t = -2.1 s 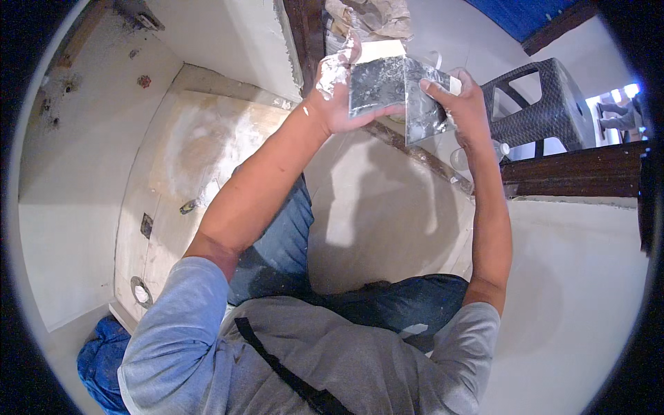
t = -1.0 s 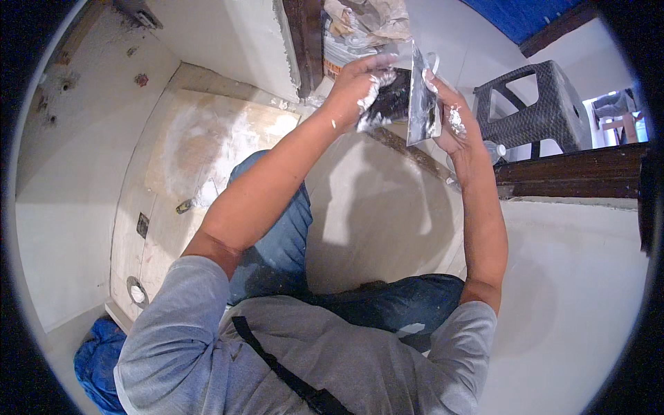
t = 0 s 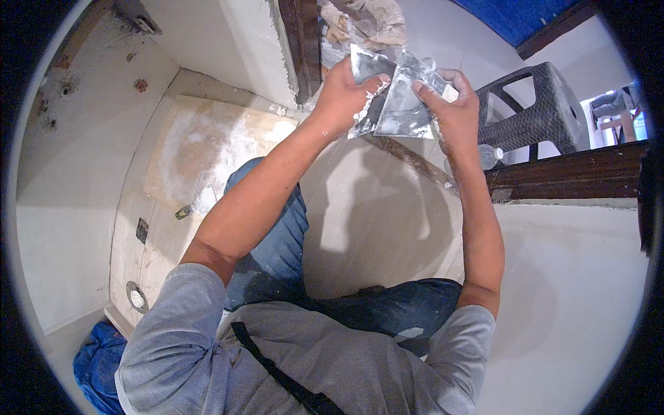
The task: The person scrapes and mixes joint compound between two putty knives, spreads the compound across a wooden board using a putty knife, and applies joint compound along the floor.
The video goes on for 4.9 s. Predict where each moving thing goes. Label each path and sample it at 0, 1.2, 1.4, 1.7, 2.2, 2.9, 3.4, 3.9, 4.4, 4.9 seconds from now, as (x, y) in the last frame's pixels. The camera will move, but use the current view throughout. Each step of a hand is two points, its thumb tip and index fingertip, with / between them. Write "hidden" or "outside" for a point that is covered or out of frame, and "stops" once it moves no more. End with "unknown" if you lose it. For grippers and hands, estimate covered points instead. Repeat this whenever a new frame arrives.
steel putty knife with cream grip: (368, 75) (370, 139) (378, 136) (379, 138) (360, 140) (370, 79) (371, 76) (364, 79) (371, 90) (369, 74)
steel putty knife with cream grip: (411, 100) (408, 101) (413, 94) (412, 96) (405, 100) (422, 93) (418, 95) (397, 107) (414, 106) (420, 103)
left hand: (386, 77)/(384, 65) (393, 106)/(383, 100) (396, 89)/(381, 90) (394, 104)/(384, 97) (387, 100)/(380, 98) (386, 82)/(384, 73) (388, 85)/(383, 74) (390, 89)/(388, 82) (400, 102)/(400, 94) (386, 72)/(386, 65)
right hand: (417, 85)/(428, 83) (416, 87)/(433, 77) (422, 81)/(439, 74) (416, 87)/(431, 78) (414, 88)/(425, 81) (429, 76)/(439, 72) (425, 79)/(437, 75) (408, 88)/(423, 80) (419, 89)/(431, 81) (422, 87)/(433, 81)

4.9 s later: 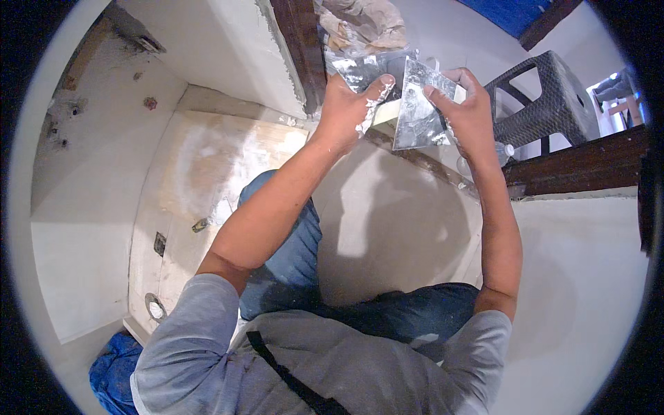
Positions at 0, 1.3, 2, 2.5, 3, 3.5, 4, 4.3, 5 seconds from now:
steel putty knife with cream grip: (371, 81) (378, 79) (383, 76) (384, 72) (372, 115) (368, 116) (367, 110) stops
steel putty knife with cream grip: (425, 106) (415, 110) (408, 104) (407, 103) (409, 104) (409, 111) (412, 109) stops
left hand: (388, 77)/(388, 70) (393, 88)/(389, 74) (395, 96)/(386, 81) (395, 98)/(387, 82) (381, 83)/(395, 74) (341, 46)/(387, 72) (331, 42)/(386, 73) (334, 46)/(375, 61) (335, 44)/(387, 74)
right hand: (425, 90)/(436, 83) (416, 92)/(425, 85) (416, 90)/(427, 80) (418, 89)/(429, 81) (418, 85)/(427, 80) (412, 95)/(421, 87) (406, 99)/(416, 87) (406, 98)/(415, 87) (421, 88)/(430, 83)

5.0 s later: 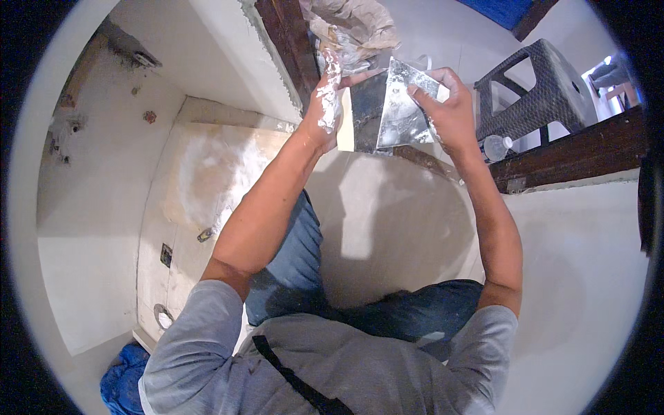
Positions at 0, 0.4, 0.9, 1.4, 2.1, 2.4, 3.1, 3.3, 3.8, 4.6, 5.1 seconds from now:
steel putty knife with cream grip: (365, 112) (366, 105) (383, 124) (377, 96) (356, 94) (342, 104) (345, 105) (365, 100) (373, 98) (432, 86) (410, 90)
steel putty knife with cream grip: (409, 106) (408, 101) (376, 73) (338, 50) (325, 50) (318, 63) (329, 70) (345, 72) (353, 75) (364, 75) (353, 59)
left hand: (326, 49)/(380, 74) (337, 54)/(380, 67) (369, 78)/(372, 66) (338, 61)/(335, 50) (325, 58)/(348, 41) (306, 63)/(342, 40) (311, 70)/(358, 47) (324, 74)/(374, 64) (329, 68)/(374, 62) (352, 70)/(349, 62) (348, 65)/(348, 48)
right hand: (414, 86)/(423, 80) (416, 83)/(415, 81) (440, 85)/(431, 90) (394, 106)/(383, 99) (379, 119)/(376, 88) (372, 133)/(358, 95) (371, 141)/(358, 102) (377, 130)/(364, 85) (386, 116)/(382, 77) (441, 71)/(437, 71) (429, 74)/(421, 71)

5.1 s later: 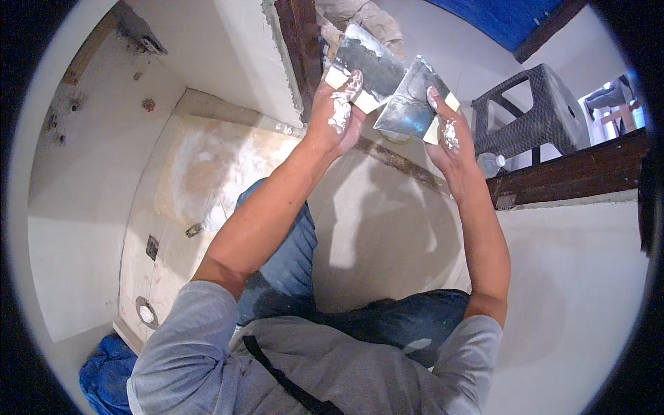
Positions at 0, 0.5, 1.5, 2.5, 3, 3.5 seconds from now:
steel putty knife with cream grip: (415, 104) (420, 119) (407, 129) (393, 143) (414, 126) (394, 122)
steel putty knife with cream grip: (365, 68) (366, 89) (350, 82) (346, 80) (362, 91) (375, 86)
left hand: (361, 73)/(361, 57) (344, 63)/(384, 62) (313, 58)/(369, 49) (308, 62)/(354, 41) (312, 66)/(381, 53) (340, 73)/(391, 72)
right hand: (436, 90)/(427, 86) (417, 111)/(427, 96) (386, 113)/(421, 97) (381, 121)/(413, 105) (396, 103)/(432, 95) (385, 105)/(423, 93)

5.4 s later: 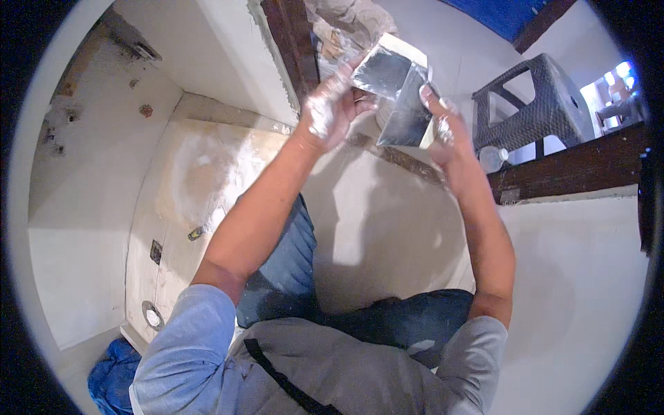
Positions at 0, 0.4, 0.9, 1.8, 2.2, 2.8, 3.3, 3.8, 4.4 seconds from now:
steel putty knife with cream grip: (409, 114) (411, 107) (407, 114) (409, 122) (408, 115) (426, 107) (427, 106) (399, 127) (393, 136)
steel putty knife with cream grip: (386, 68) (363, 90) (363, 86) (367, 149) (378, 93) (373, 125) (382, 102) (362, 102) (389, 82)
left hand: (344, 61)/(379, 62) (355, 71)/(356, 65) (384, 89)/(378, 82) (396, 111)/(375, 116) (395, 109)/(388, 105) (321, 47)/(406, 91) (394, 107)/(396, 76) (389, 109)/(387, 84) (382, 108)/(383, 73)
right hand: (428, 88)/(420, 90) (417, 90)/(427, 87) (414, 95)/(419, 87) (417, 102)/(424, 93) (417, 97)/(424, 88) (435, 85)/(438, 77) (433, 85)/(438, 82) (403, 110)/(408, 95) (396, 115)/(403, 96)

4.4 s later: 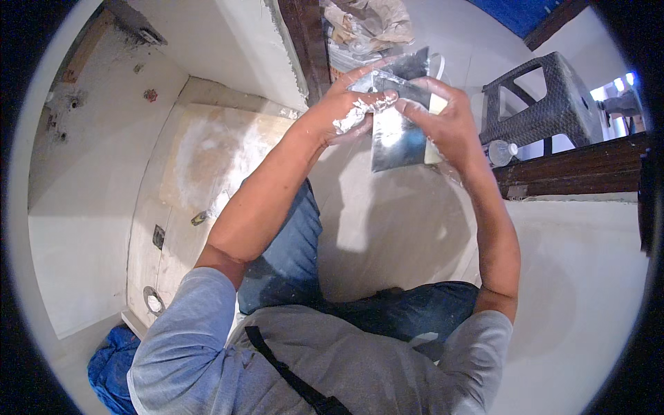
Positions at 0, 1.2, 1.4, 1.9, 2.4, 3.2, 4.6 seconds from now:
steel putty knife with cream grip: (403, 124) (422, 114) (418, 118) (413, 105) (414, 113) (412, 116) (434, 112)
steel putty knife with cream grip: (399, 71) (389, 70) (391, 68) (386, 67) (387, 67) (390, 77) (407, 95)
left hand: (393, 96)/(393, 61) (391, 92)/(392, 59) (395, 92)/(394, 56) (395, 75)/(392, 57) (397, 83)/(393, 76) (401, 96)/(387, 80) (414, 78)/(426, 82)
right hand: (407, 104)/(414, 85) (425, 93)/(425, 79) (421, 99)/(422, 86) (422, 86)/(427, 81) (419, 91)/(422, 85) (422, 90)/(427, 85) (442, 86)/(434, 81)

